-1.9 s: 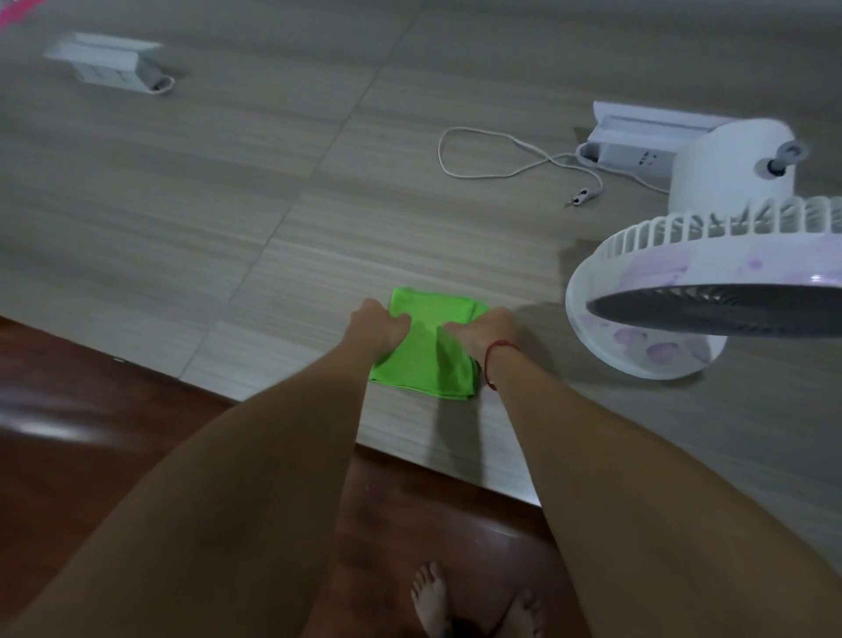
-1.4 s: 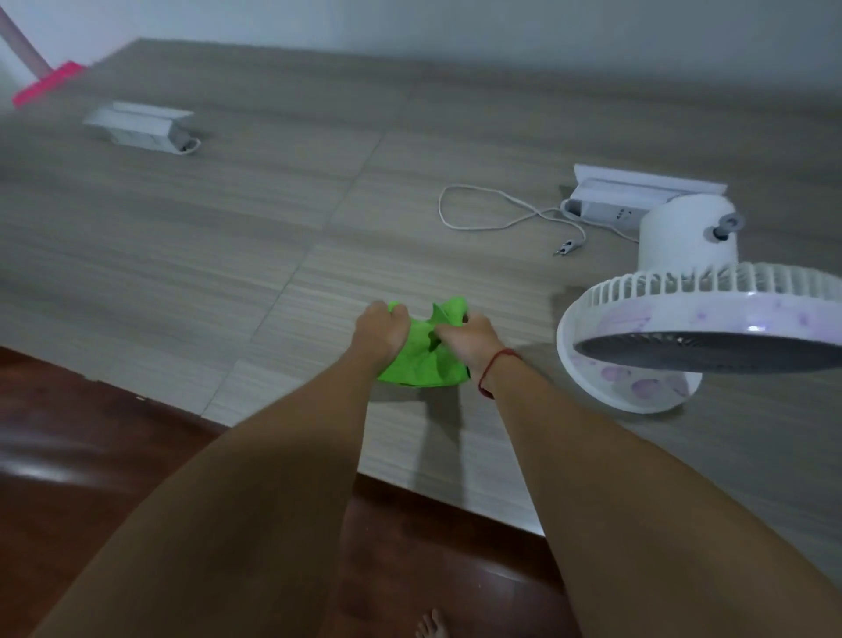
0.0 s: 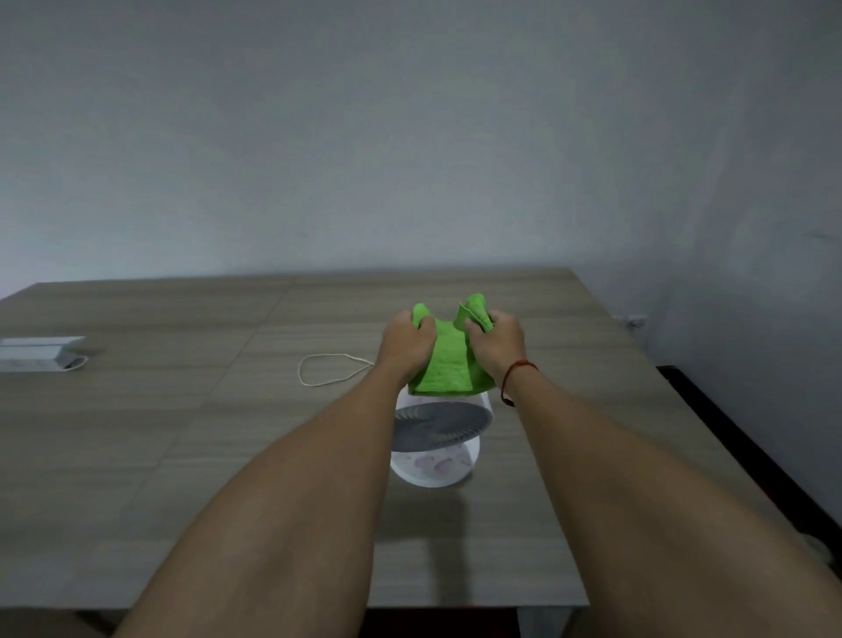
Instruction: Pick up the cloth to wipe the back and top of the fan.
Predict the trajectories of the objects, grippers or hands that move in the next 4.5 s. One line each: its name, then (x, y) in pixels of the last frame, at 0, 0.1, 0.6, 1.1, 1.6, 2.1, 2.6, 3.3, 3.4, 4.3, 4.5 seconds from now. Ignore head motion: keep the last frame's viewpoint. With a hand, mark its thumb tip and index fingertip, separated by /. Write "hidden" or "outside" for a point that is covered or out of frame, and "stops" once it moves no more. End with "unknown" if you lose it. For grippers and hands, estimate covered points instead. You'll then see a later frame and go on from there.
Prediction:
green cloth: (450, 357) (460, 366) (472, 387) (458, 401) (448, 400) (442, 394) (451, 392) (453, 394) (459, 396) (463, 407) (464, 409)
white desk fan: (438, 421) (438, 421) (438, 421) (426, 410) (424, 405) (422, 402) (428, 400) (430, 394) (431, 392) (428, 380) (428, 379)
left hand: (424, 317)/(422, 329) (433, 326)/(429, 335) (449, 361)/(448, 370) (424, 367)/(404, 364) (421, 365)/(407, 359) (415, 364)/(402, 351) (420, 364)/(398, 346) (421, 359)/(397, 344) (419, 358)/(395, 344) (414, 351)/(392, 337) (412, 349)/(392, 335)
right hand: (467, 321)/(467, 331) (478, 330)/(478, 340) (500, 367)/(496, 367) (482, 377)/(488, 367) (458, 367)/(456, 363) (447, 368)/(451, 354) (468, 367)/(462, 368) (465, 365)/(460, 360) (475, 368)/(466, 369) (487, 372)/(466, 378) (487, 371)/(465, 380)

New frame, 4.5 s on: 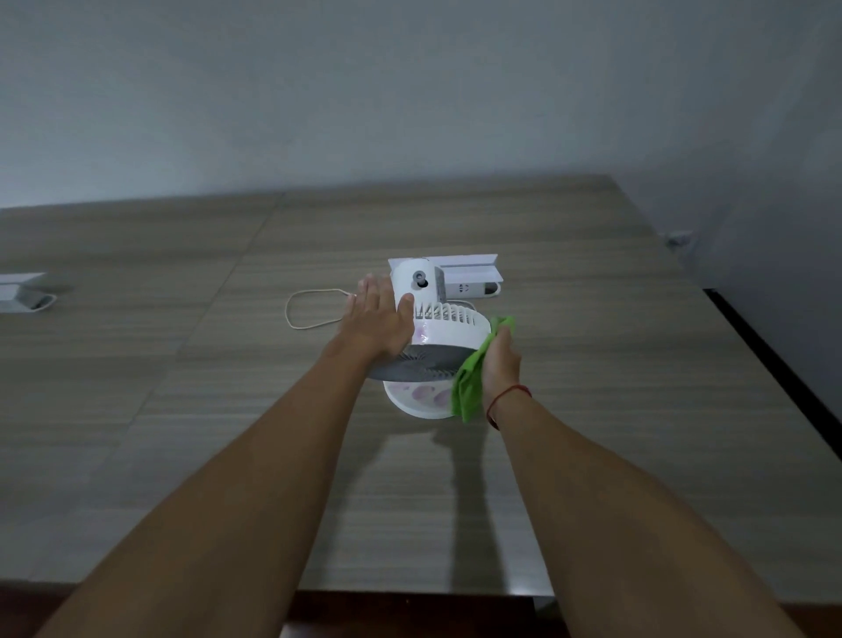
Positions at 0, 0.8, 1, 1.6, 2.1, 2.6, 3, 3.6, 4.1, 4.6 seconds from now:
green cloth: (474, 371) (462, 344) (476, 370) (451, 336) (461, 343) (492, 317) (419, 299) (426, 322) (404, 317) (387, 311)
white desk fan: (425, 342) (425, 343) (421, 343) (422, 339) (421, 357) (421, 357) (421, 357) (412, 350) (419, 337) (409, 329)
left hand: (405, 297)/(380, 276) (408, 296)/(392, 277) (409, 295)/(394, 277) (408, 294)/(394, 279) (472, 304)/(450, 294) (478, 273)/(471, 274) (380, 260)/(365, 264) (429, 312)/(414, 276) (397, 297)/(370, 273) (370, 294)/(375, 291)
right hand: (505, 322)/(476, 330) (482, 301)/(462, 306) (501, 319)/(471, 328) (479, 292)/(461, 300) (477, 318)/(498, 296) (503, 302)/(499, 316) (443, 277)/(441, 287) (451, 298)/(443, 303) (453, 300)/(448, 301) (438, 296)/(450, 275)

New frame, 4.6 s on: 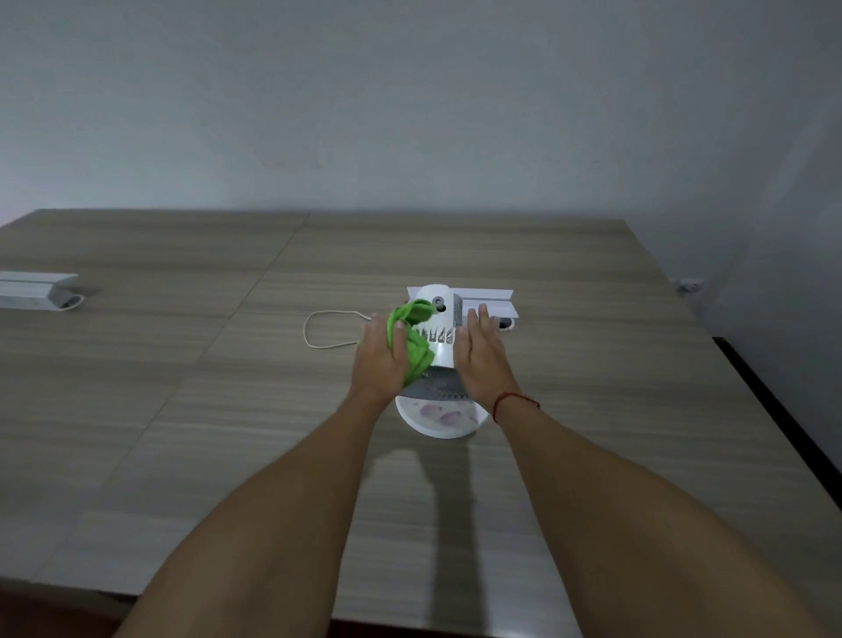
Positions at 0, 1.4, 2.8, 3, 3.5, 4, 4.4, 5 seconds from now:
green cloth: (412, 341) (409, 335) (385, 385) (389, 382) (434, 326) (417, 344) (428, 323) (431, 331)
white desk fan: (439, 363) (437, 357) (429, 350) (431, 346) (440, 357) stops
left hand: (398, 324)/(400, 320) (396, 322)/(398, 314) (379, 351)/(403, 355) (370, 343)/(396, 352) (430, 324)/(424, 306) (400, 324)/(400, 342) (409, 305)/(401, 305) (408, 318)/(414, 322)
right hand: (462, 330)/(473, 310) (471, 323)/(468, 329) (458, 318)/(468, 317) (457, 313)/(466, 312) (463, 306)/(460, 329) (413, 324)/(436, 322) (460, 301)/(459, 300) (444, 322)/(450, 295)

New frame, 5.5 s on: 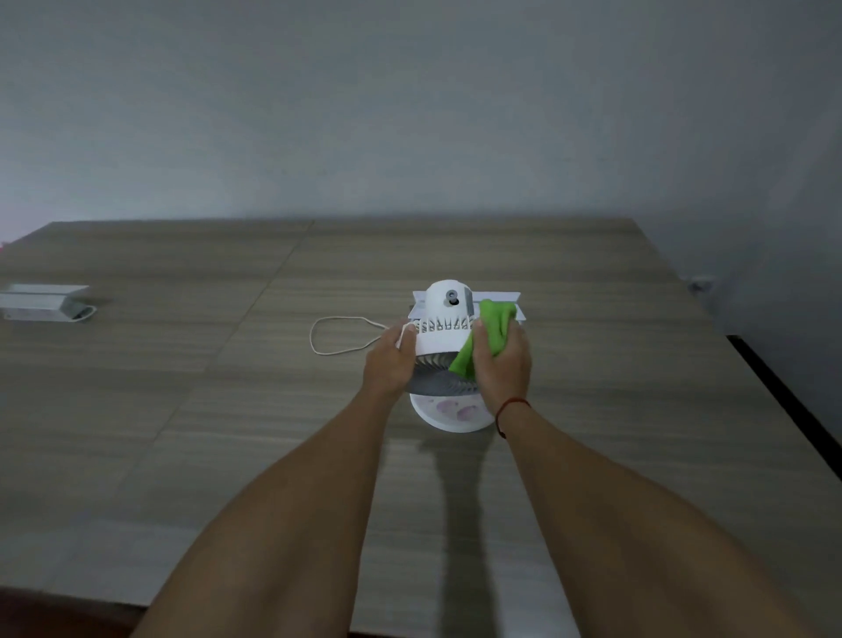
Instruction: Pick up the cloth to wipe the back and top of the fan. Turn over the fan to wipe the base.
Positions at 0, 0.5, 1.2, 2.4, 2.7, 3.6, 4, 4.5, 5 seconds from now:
green cloth: (484, 334) (494, 341) (454, 336) (465, 404) (443, 468) (435, 508) stops
white desk fan: (447, 357) (452, 355) (445, 356) (453, 341) (453, 341) (453, 341) (453, 341) (457, 340) (448, 373)
left hand: (411, 327)/(417, 326) (410, 328)/(416, 339) (410, 322)/(416, 331) (441, 363)/(438, 374) (419, 435)/(424, 435) (414, 483)/(383, 474) (402, 422)/(401, 412) (415, 396)/(411, 389) (409, 431)/(406, 420)
right hand: (478, 319)/(492, 319) (516, 322)/(506, 323) (462, 311)/(458, 302) (473, 384)/(479, 382) (464, 446)/(461, 447) (463, 488)/(485, 476) (493, 428)/(496, 419) (502, 409)/(502, 399) (494, 442)/(500, 426)

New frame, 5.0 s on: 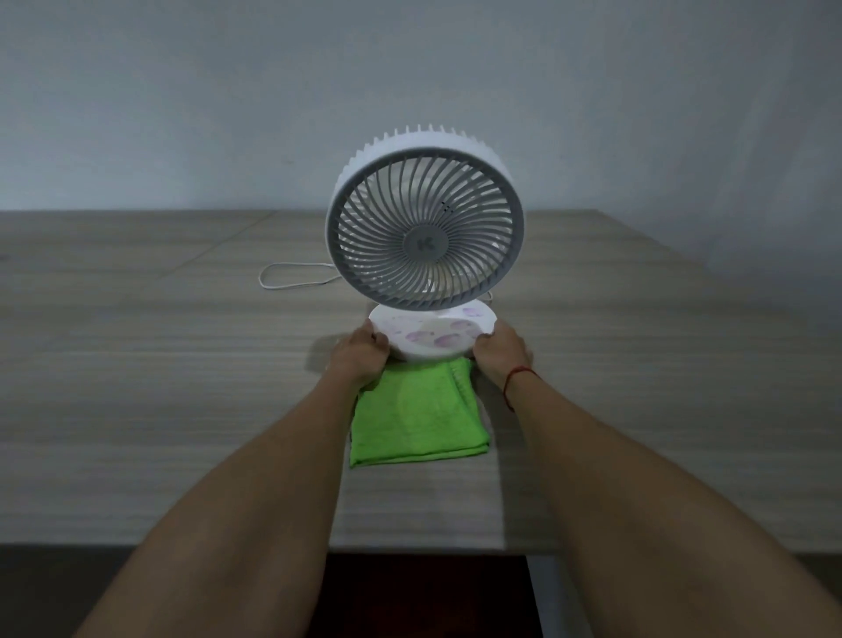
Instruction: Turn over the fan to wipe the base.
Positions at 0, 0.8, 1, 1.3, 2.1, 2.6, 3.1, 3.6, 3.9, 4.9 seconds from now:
green cloth: (418, 413) (420, 412) (417, 409) (450, 394) (485, 381) (484, 363) (487, 364) (487, 369) (490, 364) (488, 347)
left hand: (377, 332)/(373, 332) (384, 381)/(356, 377) (389, 380)/(376, 373) (427, 365)/(405, 341) (388, 350)/(356, 344) stops
right hand: (484, 338)/(489, 331) (459, 350)/(474, 385) (433, 393)/(458, 400) (482, 360)/(483, 344) (443, 364)/(443, 343) (438, 343)/(440, 340) (473, 344)/(472, 332) (435, 358)/(431, 340) (466, 344)/(464, 332) (480, 310)/(476, 326)

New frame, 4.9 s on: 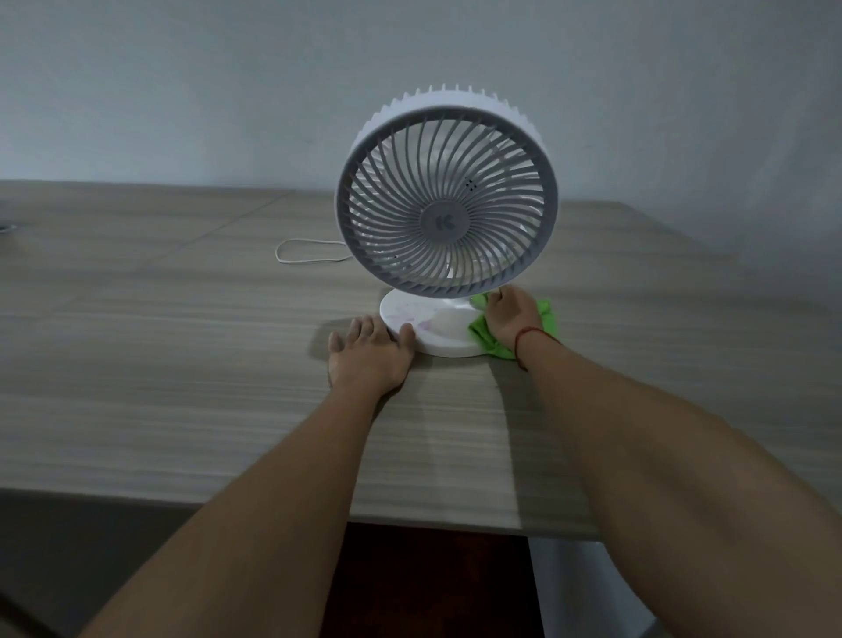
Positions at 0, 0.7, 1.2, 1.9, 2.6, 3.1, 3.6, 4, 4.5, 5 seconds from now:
green cloth: (507, 329) (513, 354) (525, 319) (510, 346) (508, 345) (492, 349) (497, 349) (501, 365) (450, 344) (448, 347)
left hand: (405, 327)/(376, 319) (406, 326)/(374, 319) (405, 326)/(375, 319) (405, 326)/(374, 319) (405, 326)/(373, 317) (411, 317)/(398, 334) (494, 337)/(462, 338) (475, 324)/(457, 335) (415, 317)/(400, 320) (470, 335)/(454, 319)
right hand: (501, 290)/(496, 307) (490, 335)/(487, 329) (496, 291)/(496, 293) (497, 312)/(492, 328) (498, 316)/(489, 326) (534, 323)/(544, 319) (506, 325)/(524, 346) (497, 336)/(529, 345) (475, 319)/(479, 305) (498, 327)/(493, 314)

